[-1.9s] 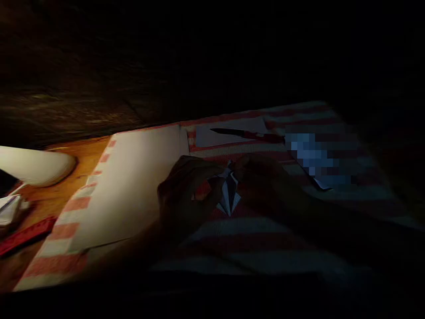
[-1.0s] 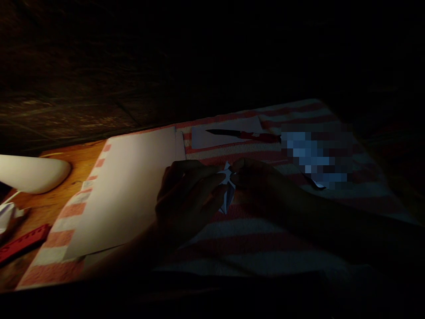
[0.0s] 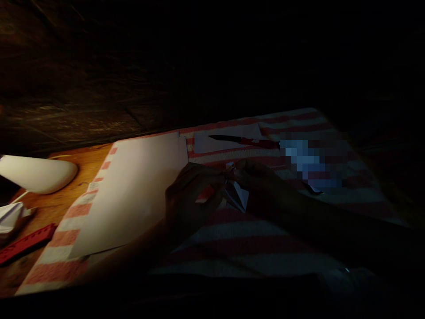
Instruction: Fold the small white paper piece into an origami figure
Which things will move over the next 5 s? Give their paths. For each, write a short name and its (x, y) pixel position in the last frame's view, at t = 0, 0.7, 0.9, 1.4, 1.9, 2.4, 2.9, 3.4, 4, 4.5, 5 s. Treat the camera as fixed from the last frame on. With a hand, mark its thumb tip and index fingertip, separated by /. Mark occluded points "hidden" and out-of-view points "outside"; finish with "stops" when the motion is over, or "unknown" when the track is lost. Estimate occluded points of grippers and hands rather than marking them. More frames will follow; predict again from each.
small white folded origami paper: (235, 191) (233, 188) (226, 176) (224, 178) (224, 176) (224, 177) (226, 182) (225, 185) (222, 185) stops
left hand: (221, 184)/(225, 182) (219, 183)/(221, 181) (214, 180)/(216, 178) (215, 182)/(218, 179) (215, 180)/(217, 175) (225, 184)/(222, 174) (220, 184)/(219, 186) (222, 188)/(219, 185) (220, 184)/(216, 183) (219, 185)/(220, 178) (220, 188)/(218, 183)
right hand: (233, 172)/(239, 175) (229, 172)/(233, 175) (224, 181)/(227, 177) (221, 182)/(228, 180) (223, 181)/(230, 179) (227, 178)/(232, 177) (228, 181)/(232, 181) (227, 182)/(240, 183) (223, 184)/(230, 183) (224, 183)/(232, 183) (222, 187)/(236, 187)

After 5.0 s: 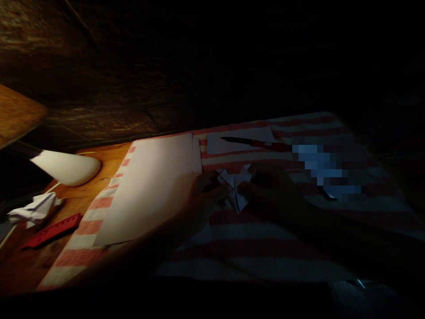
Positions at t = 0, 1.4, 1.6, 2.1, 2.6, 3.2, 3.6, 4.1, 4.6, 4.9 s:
small white folded origami paper: (235, 186) (234, 184) (233, 184) (231, 179) (233, 182) (232, 183) (232, 185) (235, 189) (239, 203) (236, 188)
left hand: (235, 188)/(232, 183) (239, 183)/(234, 182) (237, 180)/(233, 179) (230, 175)/(226, 177) (235, 194)/(231, 176) (239, 194)/(227, 192) (239, 197)/(222, 194) (243, 200)/(225, 197) (248, 199)/(232, 211) (240, 188)/(229, 197)
right hand: (238, 187)/(251, 188) (231, 203)/(239, 196) (232, 203)/(241, 194) (232, 197)/(243, 199) (239, 189)/(241, 190) (244, 184)/(246, 164) (243, 182)/(248, 176) (243, 177)/(251, 184) (241, 189)/(247, 197) (241, 183)/(243, 176)

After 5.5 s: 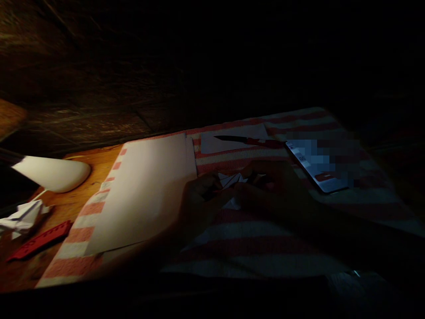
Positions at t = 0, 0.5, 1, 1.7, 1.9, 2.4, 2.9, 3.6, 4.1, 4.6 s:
small white folded origami paper: (232, 186) (231, 184) (234, 194) (230, 198) (230, 203) (230, 214) (229, 218) (234, 203) (236, 196) (246, 202)
left hand: (233, 189)/(224, 196) (234, 189)/(222, 199) (239, 192)/(229, 195) (241, 199)/(233, 198) (243, 206)/(234, 204) (245, 217)/(238, 210) (243, 216)/(233, 213) (244, 219)/(233, 216) (246, 204)/(235, 203) (205, 179)/(212, 155)
right hand: (235, 186)/(238, 186) (237, 183)/(238, 190) (235, 182)/(244, 191) (233, 191)/(241, 190) (232, 195)/(244, 195) (234, 198)/(242, 204) (229, 200)/(237, 203) (234, 188)/(249, 192) (237, 213)/(241, 195) (241, 188)/(241, 178)

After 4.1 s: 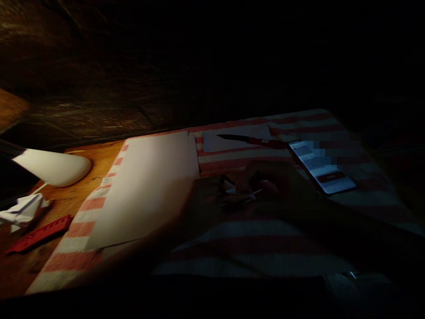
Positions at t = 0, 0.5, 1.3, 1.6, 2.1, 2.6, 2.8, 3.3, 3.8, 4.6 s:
small white folded origami paper: (239, 194) (248, 201) (245, 202) (247, 204) (246, 202) (243, 204) (245, 206) (243, 211) (244, 210) (248, 208)
left hand: (249, 203)/(237, 201) (210, 177)/(216, 152) (231, 254)/(253, 204) (232, 253)/(254, 203) (230, 253)/(254, 204) (231, 253)/(255, 202) (227, 251)/(249, 202) (222, 247)/(240, 214) (228, 241)/(240, 219) (230, 214)/(247, 207)
right hand: (240, 212)/(245, 193) (244, 187)/(244, 177) (267, 256)/(254, 209) (262, 257)/(249, 211) (268, 264)/(252, 214) (269, 245)/(249, 221) (268, 238)/(253, 202) (260, 236)/(242, 197) (260, 235)/(240, 194) (265, 207)/(250, 200)

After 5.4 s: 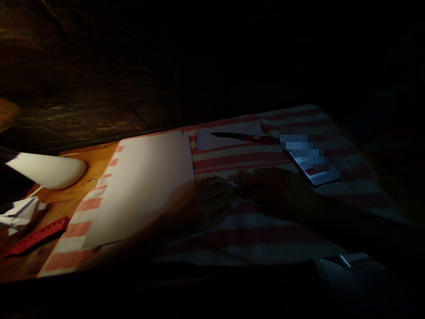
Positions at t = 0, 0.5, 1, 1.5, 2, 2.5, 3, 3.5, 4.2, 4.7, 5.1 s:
small white folded origami paper: (240, 199) (240, 196) (237, 193) (233, 180) (234, 181) (235, 194) (235, 191) (236, 192) (235, 195) (232, 191) (231, 189)
left hand: (228, 207)/(238, 201) (233, 199)/(239, 199) (233, 194)/(241, 190) (232, 178)/(227, 181) (231, 184)/(230, 180) (223, 188)/(232, 190) (227, 193)/(233, 189) (228, 192)/(235, 190) (228, 205)/(236, 197) (232, 193)/(234, 191) (232, 191)/(232, 189)
right hand: (253, 202)/(240, 194) (250, 196)/(242, 194) (250, 194)/(242, 186) (233, 178)/(247, 178) (239, 179)/(237, 178) (242, 189)/(236, 189) (242, 196)/(236, 188) (242, 195)/(241, 191) (244, 203)/(236, 193) (241, 193)/(235, 187) (241, 190)/(236, 185)

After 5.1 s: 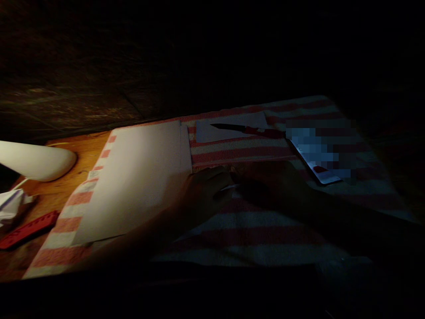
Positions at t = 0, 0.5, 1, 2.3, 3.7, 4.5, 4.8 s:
left hand: (233, 187)/(233, 185) (230, 185)/(234, 180) (228, 186)/(231, 182) (228, 188)/(229, 190) (228, 184)/(228, 187) (229, 187)/(231, 186) (224, 203)/(231, 192)
right hand: (243, 187)/(238, 181) (245, 184)/(233, 175) (245, 184)/(232, 174) (241, 187)/(242, 185) (243, 183)/(238, 179) (243, 185)/(239, 184) (247, 191)/(240, 189)

